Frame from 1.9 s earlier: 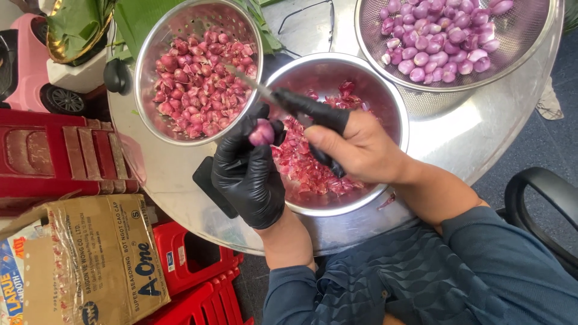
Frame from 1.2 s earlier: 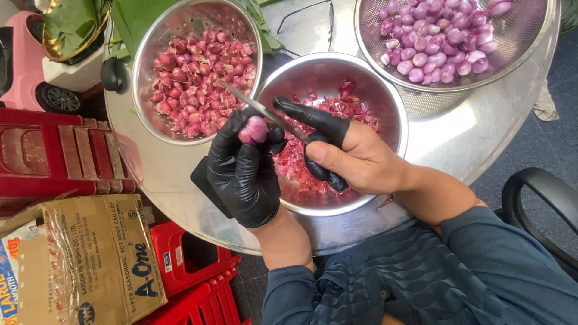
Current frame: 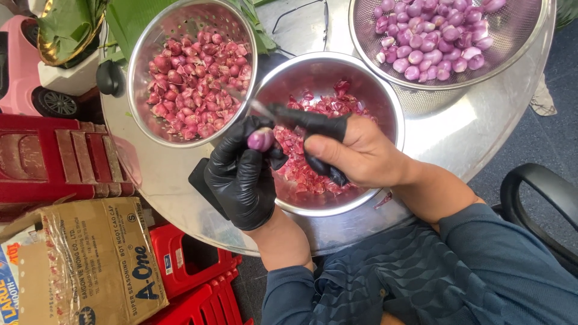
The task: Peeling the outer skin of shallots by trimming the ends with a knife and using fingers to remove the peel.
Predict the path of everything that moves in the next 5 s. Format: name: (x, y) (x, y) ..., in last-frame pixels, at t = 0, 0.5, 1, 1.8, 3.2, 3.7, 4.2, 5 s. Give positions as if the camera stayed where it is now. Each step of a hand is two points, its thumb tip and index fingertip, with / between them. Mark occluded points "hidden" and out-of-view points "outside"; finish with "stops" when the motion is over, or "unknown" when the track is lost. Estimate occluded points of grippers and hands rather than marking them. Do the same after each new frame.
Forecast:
kitchen knife with black handle: (275, 118) (271, 151) (275, 135) (292, 102) (282, 134) (280, 133) (272, 144) (293, 100)
plump purple shallot: (261, 139) (268, 138) (265, 142) (261, 143) (259, 138) (256, 136) (255, 133) (247, 138)
left hand: (257, 142)/(252, 128) (251, 147)/(247, 126) (248, 149)/(242, 130) (254, 143)/(252, 128) (258, 151)/(239, 126) (259, 141)/(241, 127) (261, 143)/(243, 124) (246, 151)/(232, 128)
right hand: (307, 146)/(302, 167) (304, 162)/(278, 161) (303, 150)/(308, 176) (309, 126)/(305, 152) (305, 149)/(307, 172) (303, 155)/(272, 127) (302, 163)/(271, 117) (313, 124)/(289, 90)

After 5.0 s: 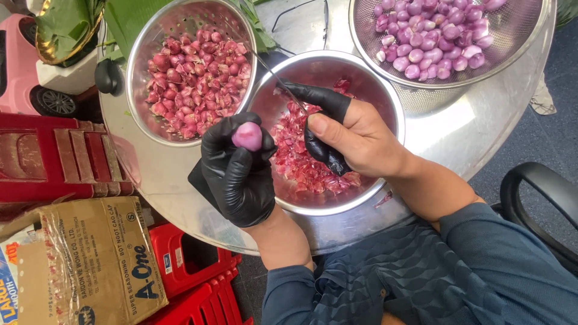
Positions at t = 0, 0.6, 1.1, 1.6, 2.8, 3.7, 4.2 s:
kitchen knife with black handle: (294, 97) (274, 146) (277, 126) (288, 96) (359, 62) (411, 44) (413, 38)
plump purple shallot: (247, 136) (263, 132) (262, 135) (255, 136) (340, 88) hidden hidden
left hand: (246, 149)/(232, 126) (262, 136)/(239, 126) (260, 145)/(236, 123) (252, 148)/(235, 123) (255, 142)/(242, 126) (156, 92)/(155, 79) (173, 81)/(157, 46)
right hand: (313, 122)/(289, 88) (303, 162)/(273, 117) (305, 147)/(312, 167) (313, 121)/(303, 139) (333, 92)/(335, 28) (380, 80)/(394, 24) (383, 89)/(395, 20)

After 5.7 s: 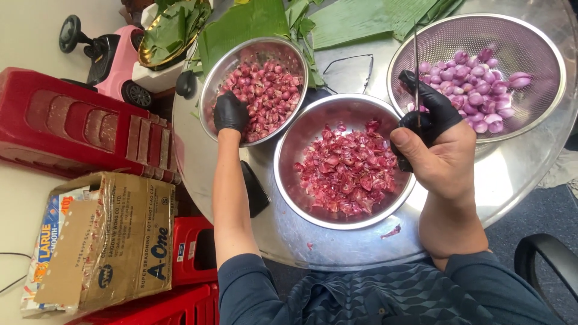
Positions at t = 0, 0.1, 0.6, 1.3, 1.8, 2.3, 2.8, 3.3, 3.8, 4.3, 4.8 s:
kitchen knife with black handle: (418, 104) (418, 104) (411, 103) (388, 117) (325, 150) (317, 146) (309, 152) (307, 149) (317, 134) (318, 130) (308, 151)
small reddish shallot: hidden hidden hidden (231, 103) (295, 126) (307, 143) (305, 142) (310, 142) (315, 138) (295, 136) (301, 136)
left hand: (239, 102)/(235, 102) (239, 102)/(233, 102) (238, 102)/(236, 97) (239, 100)/(236, 95) (291, 128)/(280, 113) (307, 141)/(297, 126) (309, 146)/(293, 134) (315, 141)/(303, 134) (309, 145)/(301, 131) (292, 139)/(287, 126) (302, 138)/(298, 131)
right hand: (393, 131)/(409, 79) (394, 132)/(408, 80) (387, 132)/(401, 82) (373, 138)/(378, 89) (341, 169)/(326, 136) (331, 162)/(331, 174) (324, 166)/(311, 134) (322, 164)/(312, 147) (330, 156)/(320, 134) (333, 155)/(328, 123) (319, 165)/(299, 145)

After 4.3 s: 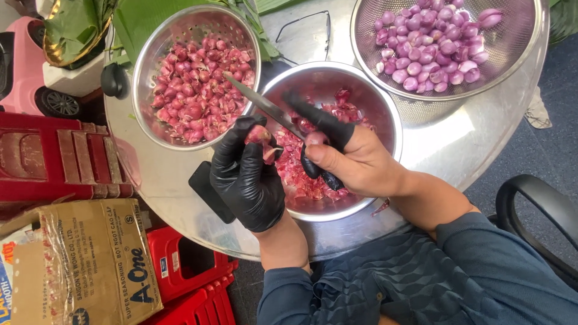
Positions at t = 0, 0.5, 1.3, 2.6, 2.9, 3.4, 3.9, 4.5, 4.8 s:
kitchen knife with black handle: (287, 124) (280, 157) (283, 154) (287, 141) (308, 117) (290, 132) (288, 138) (279, 149) (289, 121)
small reddish shallot: (259, 137) (268, 138) (278, 138) (285, 129) (255, 138) (242, 137) (250, 137) (261, 139) (266, 140)
left hand: (256, 141)/(246, 125) (269, 140)/(262, 133) (288, 140)/(275, 135) (288, 138)/(279, 122) (257, 137)/(259, 123) (242, 140)/(239, 128) (256, 136)/(246, 124) (275, 139)/(261, 137) (274, 140)/(260, 139)
right hand: (312, 153)/(298, 111) (298, 173)/(268, 150) (297, 172)/(271, 134) (312, 164)/(296, 141) (328, 145)/(314, 114) (306, 152)/(299, 122) (309, 159)/(290, 114) (311, 166)/(288, 159) (317, 145)/(295, 141)

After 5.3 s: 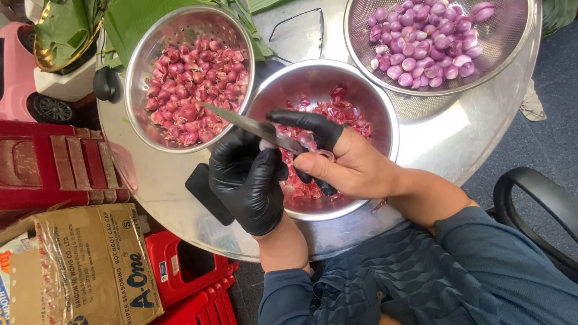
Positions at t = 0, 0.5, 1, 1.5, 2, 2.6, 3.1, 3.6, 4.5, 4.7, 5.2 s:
kitchen knife with black handle: (278, 139) (283, 134) (275, 132) (247, 146) (238, 141) (260, 146) (264, 151) (268, 152) (272, 142) (277, 110) (276, 152)
small reddish shallot: (268, 144) (248, 135) (235, 157) hidden hidden (245, 137) (256, 135) (260, 136) (264, 139) stops
left hand: (263, 148)/(244, 131) (249, 137)/(235, 125) (252, 141)/(234, 125) (222, 151)/(215, 147) (215, 150)/(217, 150) (242, 140)/(218, 103) (250, 138)/(221, 105) (258, 126)/(232, 100) (269, 143)/(250, 127) (268, 147)/(251, 134) (267, 144)/(248, 131)
right hand: (300, 163)/(280, 116) (296, 153)/(290, 127) (280, 155)/(287, 107) (298, 171)/(342, 165) (284, 150)/(257, 137) (296, 165)/(267, 145) (296, 164)/(269, 145) (297, 169)/(261, 130) (302, 166)/(320, 187) (325, 145)/(303, 137) (301, 174)/(272, 130)

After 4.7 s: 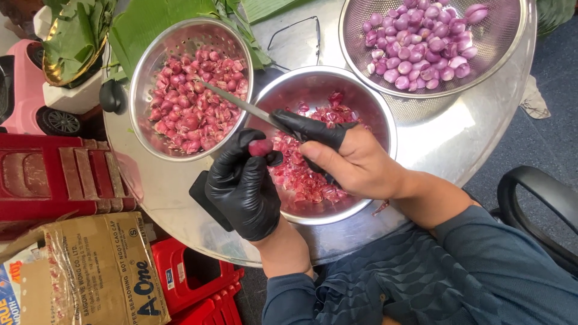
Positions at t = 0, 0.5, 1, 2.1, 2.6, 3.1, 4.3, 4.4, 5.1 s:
kitchen knife with black handle: (271, 119) (270, 160) (270, 157) (270, 154) (274, 121) (269, 158) (274, 119) (273, 124) (315, 111)
small reddish shallot: (260, 147) (260, 147) hidden hidden (265, 148) (258, 143) (253, 148) (254, 148) (293, 148)
left hand: (263, 155)/(247, 143) (263, 152)/(243, 140) (268, 158)/(250, 150) (267, 156)/(250, 149) (266, 156)/(251, 142) (266, 152)/(240, 146) (249, 154)/(236, 140) (255, 151)/(242, 138) (300, 152)/(277, 137)
right hand: (319, 152)/(297, 144) (295, 181)/(266, 138) (301, 175)/(285, 183) (300, 171)/(297, 197) (303, 149)/(304, 180) (303, 175)/(294, 193) (308, 146)/(292, 148) (304, 155)/(285, 115) (309, 137)/(300, 106)

